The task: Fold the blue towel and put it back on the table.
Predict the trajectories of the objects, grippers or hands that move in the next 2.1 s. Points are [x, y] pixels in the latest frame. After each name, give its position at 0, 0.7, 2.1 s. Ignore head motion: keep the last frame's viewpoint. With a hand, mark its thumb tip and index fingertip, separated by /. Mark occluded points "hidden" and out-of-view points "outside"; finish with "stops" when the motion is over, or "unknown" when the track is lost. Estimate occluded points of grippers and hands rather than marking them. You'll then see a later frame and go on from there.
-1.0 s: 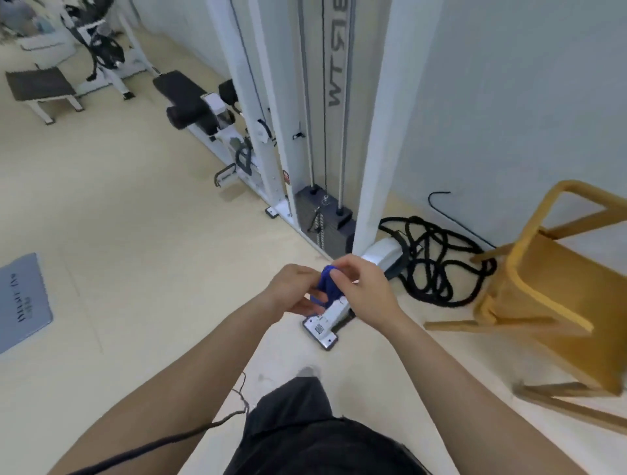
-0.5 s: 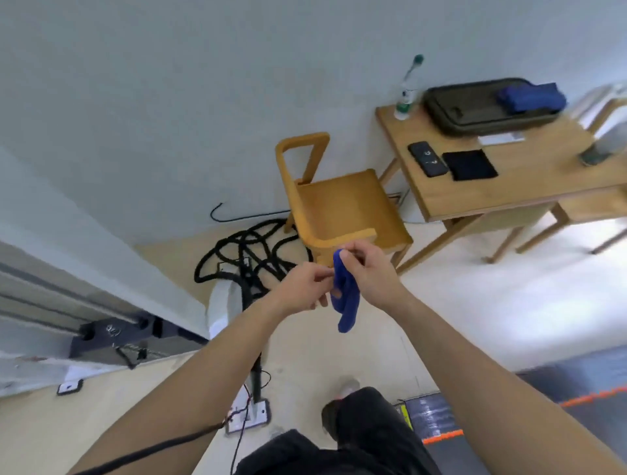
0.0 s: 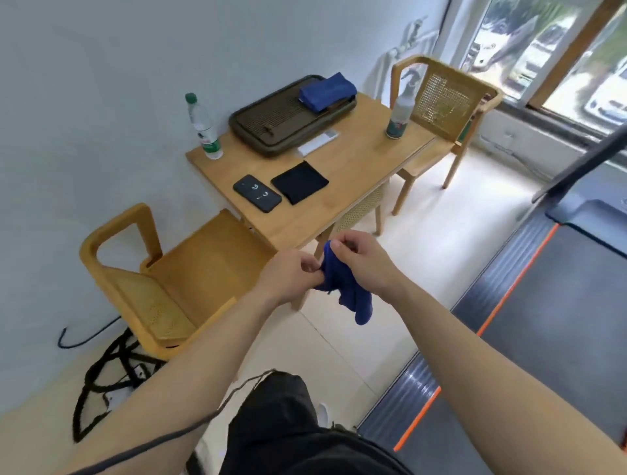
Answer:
small dark blue towel: [345, 281] [408, 143] [340, 151]
left hand: [325, 276]/[322, 282] [380, 152]/[380, 151] [319, 145]/[311, 142]
right hand: [335, 243]/[330, 255] [422, 114]/[419, 124] [348, 135]/[344, 132]

